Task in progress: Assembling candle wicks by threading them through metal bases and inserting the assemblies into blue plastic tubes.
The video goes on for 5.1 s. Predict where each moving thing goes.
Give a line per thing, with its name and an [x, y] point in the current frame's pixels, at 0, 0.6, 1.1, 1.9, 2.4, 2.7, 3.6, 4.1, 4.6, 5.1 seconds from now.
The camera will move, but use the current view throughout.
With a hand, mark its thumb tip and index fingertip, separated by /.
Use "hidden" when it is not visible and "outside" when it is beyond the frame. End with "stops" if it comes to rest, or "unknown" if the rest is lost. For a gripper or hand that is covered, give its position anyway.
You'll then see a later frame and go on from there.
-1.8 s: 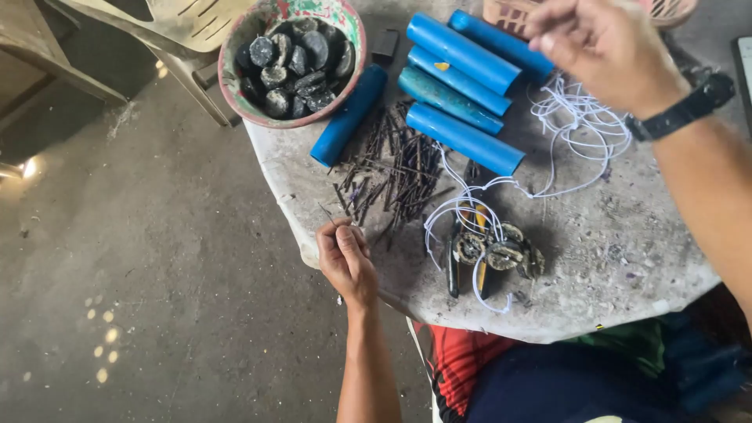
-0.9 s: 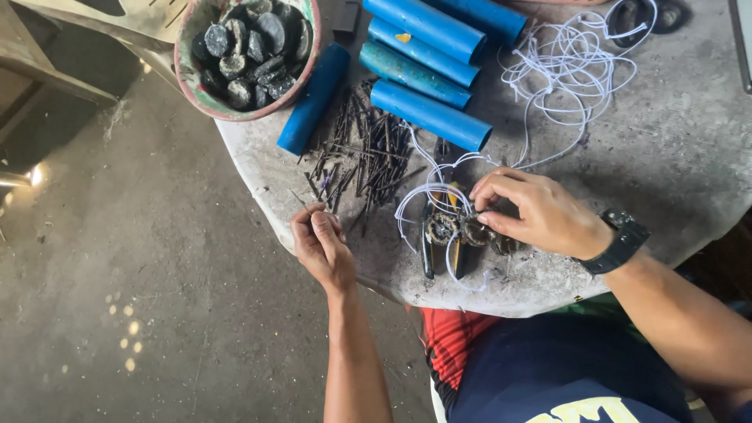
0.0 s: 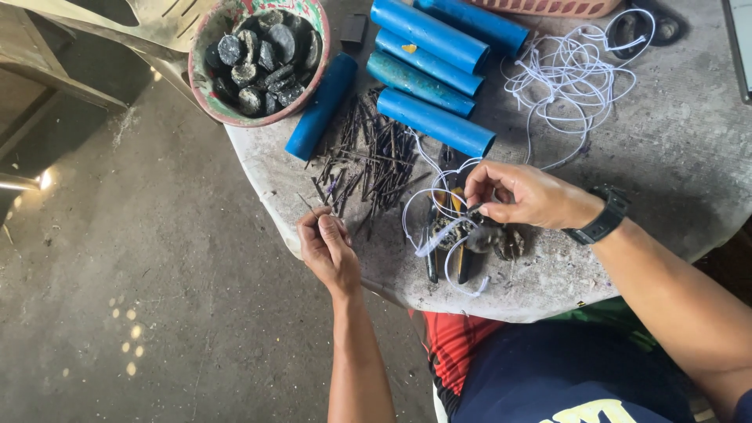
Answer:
thin metal threading needle: [305, 202] [307, 203] [310, 203] [314, 208] [314, 218] stops
smooth black disc with white cord: [481, 237] [492, 268] stops
right hand: [476, 211]/[468, 197] [525, 204]/[515, 191] [576, 162]/[574, 140] [377, 83]/[371, 76] [267, 49]/[259, 46] [231, 44]/[230, 21] [197, 19]/[196, 12] [206, 86]/[225, 68] outside [243, 94]/[243, 95]

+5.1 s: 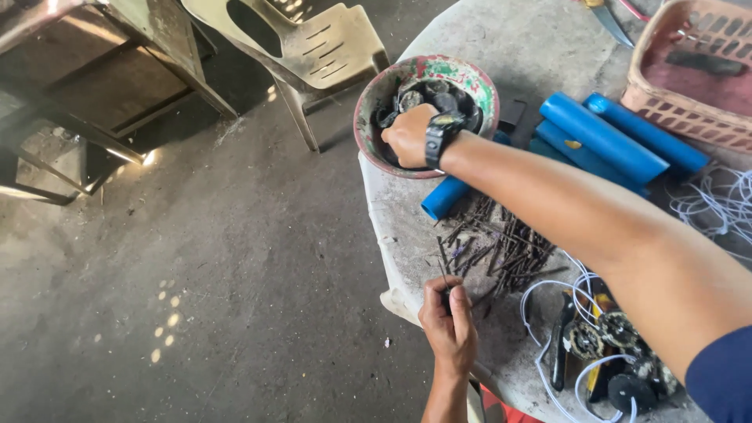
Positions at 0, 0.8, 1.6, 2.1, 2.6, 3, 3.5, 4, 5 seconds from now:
thin metal threading needle: [444, 278] [448, 269] hidden hidden hidden outside outside outside outside
speckled black disc with pale underside: hidden outside [721, 381] stops
knotted white cord loop: [691, 295] [691, 295] [691, 295] [691, 295] [691, 295] [691, 295] [667, 294] outside outside
left hand: [456, 289]/[462, 284] [461, 288]/[465, 283] [514, 313]/[517, 306] outside outside outside outside outside outside
right hand: [398, 145]/[393, 144] outside outside outside outside outside [713, 309]/[703, 287] outside outside

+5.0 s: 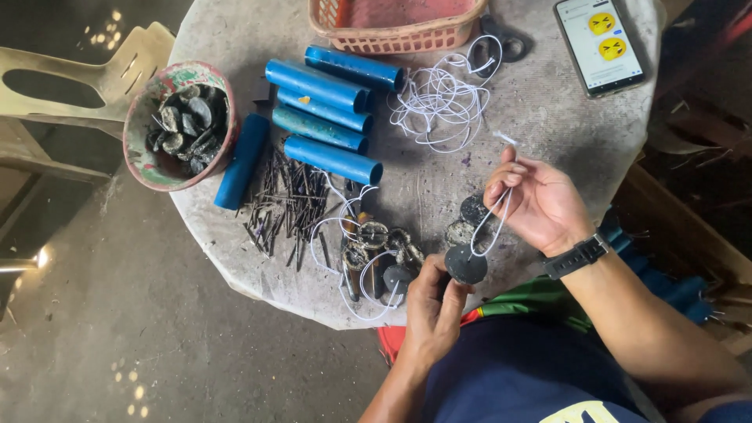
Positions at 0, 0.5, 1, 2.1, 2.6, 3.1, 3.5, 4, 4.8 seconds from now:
thin metal threading needle: [470, 256] [469, 262] hidden hidden [234, 252] [237, 202] [308, 208] [457, 222] [445, 228]
smooth black disc: [465, 263] [466, 269] [470, 250] [503, 216] [502, 218] [494, 216] [487, 216] [489, 220] [480, 230]
knotted white cord loop: [495, 216] [504, 228] [492, 254] [520, 198] [519, 199] [511, 197] [502, 202] [500, 209] [516, 216]
thin dark stick: hidden hidden hidden hidden hidden [254, 210] [255, 213] [477, 225] [473, 235]
left hand: [459, 278]/[463, 276] [462, 275]/[464, 284] [467, 266]/[467, 279] [291, 257]/[291, 242] [246, 255]/[245, 252] [251, 214]/[243, 211] [254, 210]/[248, 205] [474, 225]/[478, 216] [462, 238]/[456, 237]
right hand: [513, 159]/[510, 151] [553, 156]/[552, 149] [483, 262]/[479, 244] [513, 211]/[518, 211] [511, 214]/[514, 212] [503, 213]/[506, 210] [500, 211]/[493, 208] [491, 225]/[479, 205] [509, 238]/[492, 211]

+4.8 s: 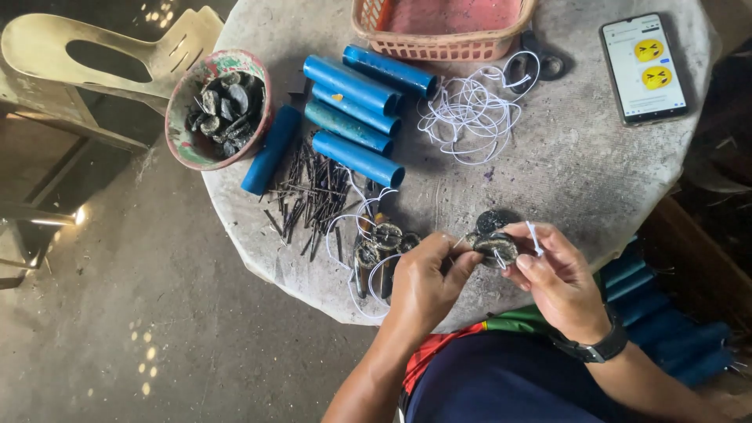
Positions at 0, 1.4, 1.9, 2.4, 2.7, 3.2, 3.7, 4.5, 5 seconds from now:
thin metal threading needle: [458, 243] hidden hidden [244, 226] [286, 236] [366, 256] [461, 278] [470, 267] [473, 284]
smooth black disc: [495, 249] [456, 277] [388, 257] [399, 259] stops
speckled black disc with pale underside: [472, 249] [472, 249] [472, 249] [472, 249] [472, 249] [472, 249] [502, 250] [491, 272] [465, 289]
knotted white cord loop: [533, 240] hidden [396, 229] [394, 218] stops
thin dark stick: [486, 254] hidden hidden [401, 259] stops
left hand: [475, 255]/[469, 254] [429, 284]/[432, 287] [382, 266]/[376, 251] [255, 234]/[257, 228] [250, 192]/[250, 194] [302, 146]/[295, 159] [461, 288]/[463, 275] [472, 285]/[473, 282] [450, 305]/[443, 305]
right hand: [523, 262]/[509, 232] [529, 227]/[508, 223] [542, 240]/[536, 226] [520, 242]/[513, 229] [512, 246]/[505, 233] [472, 264]/[477, 227] [515, 239]/[502, 234] [501, 267]/[479, 251] [477, 299]/[460, 263]

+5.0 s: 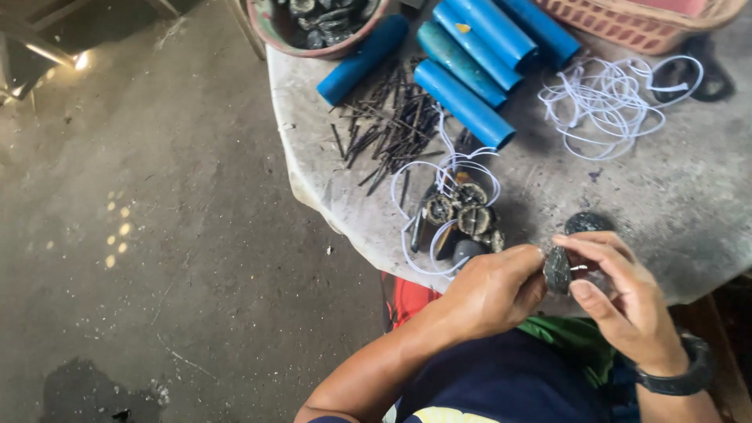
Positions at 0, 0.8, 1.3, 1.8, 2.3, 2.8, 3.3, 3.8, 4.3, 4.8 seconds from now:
speckled black disc with pale underside: [557, 270] [325, 184] [325, 187] [330, 183] [330, 178] [546, 230] [531, 226] [522, 225] [540, 235] [624, 241]
knotted white cord loop: hidden hidden hidden [567, 91] outside [629, 209] [603, 212] [572, 251] [578, 255] [631, 257]
left hand: [537, 280]/[530, 279] [324, 198]/[344, 199] [329, 198]/[344, 194] [337, 193]/[351, 193] [338, 189]/[352, 189] [531, 237]/[517, 259] [522, 245]/[533, 258] [517, 236]/[516, 248] [500, 285]/[536, 268] [340, 126]/[341, 122]
right hand: [578, 284]/[560, 243] [364, 114]/[362, 107] [474, 54]/[467, 48] [556, 85]/[575, 94] outside outside outside [541, 264]/[562, 215] [559, 240]/[545, 222] [652, 248]/[648, 233]

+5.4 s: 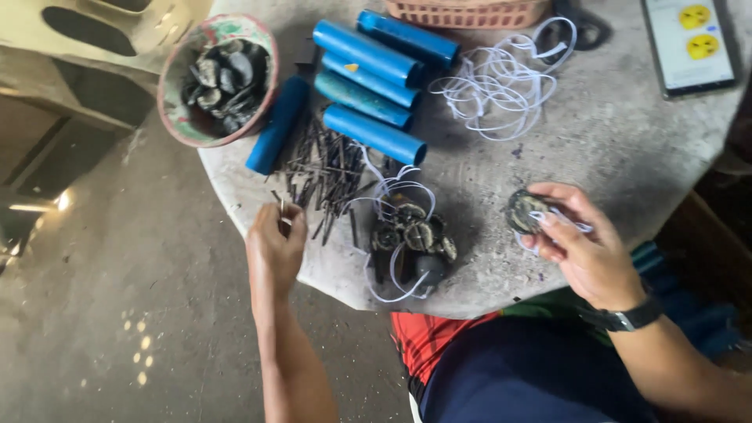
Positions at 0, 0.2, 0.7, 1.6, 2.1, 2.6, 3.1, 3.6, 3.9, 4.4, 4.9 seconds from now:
thin metal threading needle: [282, 209] [322, 220] [460, 257] [473, 261] [444, 240] [419, 223] [397, 207] [494, 230] [485, 228] hidden hidden
speckled black disc with pale underside: [528, 211] [507, 213] [506, 235] [499, 249] [451, 279] [410, 233] [417, 210] stops
speckled black disc: [526, 208] [526, 208] [526, 208] [526, 208] [526, 208] [526, 208] [526, 197] [511, 220] [507, 230] [451, 247] [403, 304]
knotted white cord loop: [562, 221] [544, 228] [553, 243] [540, 252] [527, 240] [430, 164] [436, 181] stops
thin dark stick: [288, 221] [333, 228] [492, 255] [497, 259] hidden hidden hidden hidden hidden hidden hidden
left hand: [298, 215]/[300, 219] [407, 264]/[406, 259] [468, 269]/[470, 268] [495, 268]/[494, 258] [443, 284]/[450, 285] [422, 235]/[413, 221] [408, 216]/[394, 204] [476, 234]/[473, 241] [476, 247]/[474, 246] [433, 262]/[439, 257] [394, 316]/[406, 317]
right hand: [545, 220]/[535, 195] [519, 229]/[510, 194] [523, 244]/[506, 217] [513, 247]/[501, 231] [561, 202]/[536, 194] [574, 203]/[576, 186] [536, 212]/[522, 185] [530, 233]/[507, 204] [512, 255]/[505, 211] [523, 224]/[511, 202] [498, 41]/[492, 37]

